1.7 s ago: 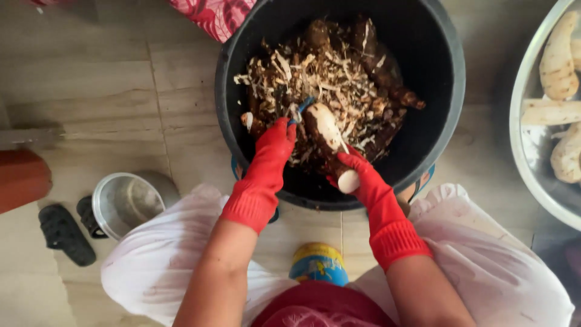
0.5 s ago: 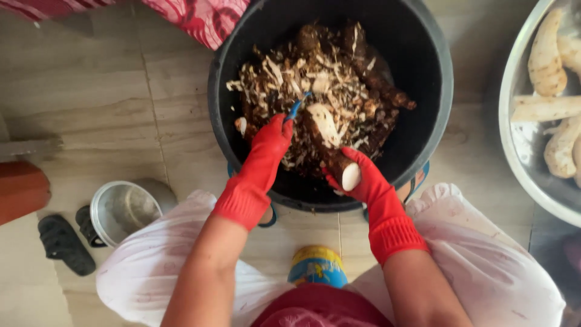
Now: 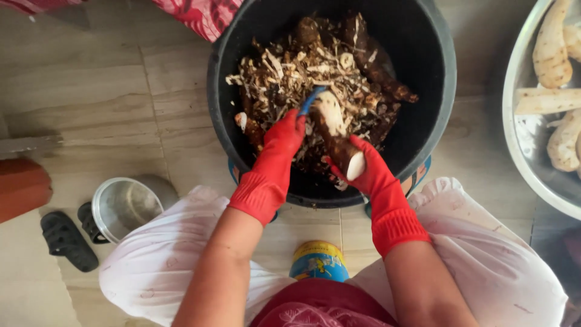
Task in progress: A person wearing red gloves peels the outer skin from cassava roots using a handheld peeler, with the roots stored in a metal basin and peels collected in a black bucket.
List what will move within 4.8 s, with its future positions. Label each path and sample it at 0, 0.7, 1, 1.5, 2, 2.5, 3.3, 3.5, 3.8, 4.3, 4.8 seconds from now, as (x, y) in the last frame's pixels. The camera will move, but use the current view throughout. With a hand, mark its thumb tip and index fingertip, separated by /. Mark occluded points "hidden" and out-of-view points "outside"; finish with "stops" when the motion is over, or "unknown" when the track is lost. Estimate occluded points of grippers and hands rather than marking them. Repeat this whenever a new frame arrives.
partly peeled cassava root: (337, 134) (324, 144) (324, 141) (322, 141) (322, 139) (328, 139) (337, 135) (337, 136) (334, 135) (325, 138) (330, 134)
blue handheld peeler: (310, 101) (302, 111) (308, 123) (287, 109) (289, 103) (289, 109) (306, 120) (313, 123) (303, 101) (324, 144) (321, 128)
left hand: (305, 119)/(300, 111) (291, 126)/(287, 118) (298, 131)/(292, 125) (289, 117)/(282, 112) (287, 117)/(282, 115) (289, 114)/(283, 113) (304, 131)/(298, 127) (306, 132)/(300, 125) (298, 109)/(291, 107) (311, 156)/(306, 145) (310, 137)/(303, 136)
right hand: (349, 132)/(338, 143) (333, 148)/(331, 141) (332, 148)/(332, 142) (334, 149)/(333, 143) (335, 147)/(335, 139) (345, 140)/(338, 145) (354, 141)/(340, 150) (354, 139)/(338, 149) (350, 140)/(349, 140) (344, 140)/(332, 155) (351, 138)/(339, 153)

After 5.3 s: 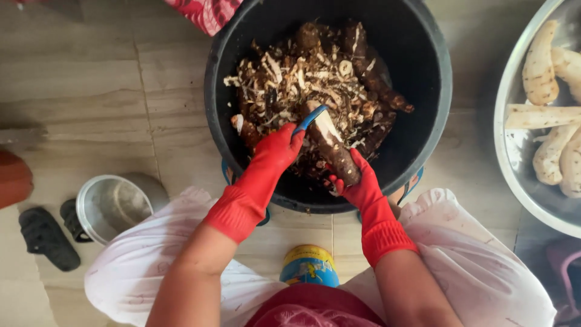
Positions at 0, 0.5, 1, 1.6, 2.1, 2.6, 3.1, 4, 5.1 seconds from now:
partly peeled cassava root: (330, 143) (333, 142) (335, 143) (333, 140) (337, 145) (332, 140) (332, 140) (331, 139) (330, 164)
blue handheld peeler: (309, 119) (323, 141) (312, 121) (296, 109) (300, 116) (296, 114) (286, 121) (290, 117) (267, 134)
left hand: (300, 131)/(294, 128) (313, 152)/(309, 143) (303, 134)/(298, 129) (296, 112)/(290, 112) (296, 121)/(293, 126) (301, 125)/(296, 127) (290, 121)/(285, 125) (291, 123)/(284, 126) (273, 144)/(287, 149)
right hand: (351, 148)/(334, 160) (357, 148)/(335, 158) (357, 149)/(337, 158) (357, 148)/(338, 157) (360, 149)/(343, 157) (360, 148)/(344, 156) (357, 147)/(341, 155) (357, 147)/(340, 155) (385, 149)/(380, 129)

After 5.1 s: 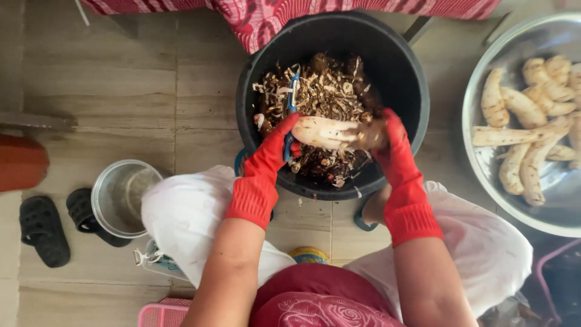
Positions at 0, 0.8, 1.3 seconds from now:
partly peeled cassava root: (340, 134) (345, 187) (324, 163)
blue handheld peeler: (292, 107) (307, 163) (292, 159)
left hand: (297, 113)/(306, 124) (316, 181)/(307, 161) (299, 170)/(299, 167)
right hand: (383, 119)/(378, 110) (327, 189)/(351, 165) (317, 160)/(330, 144)

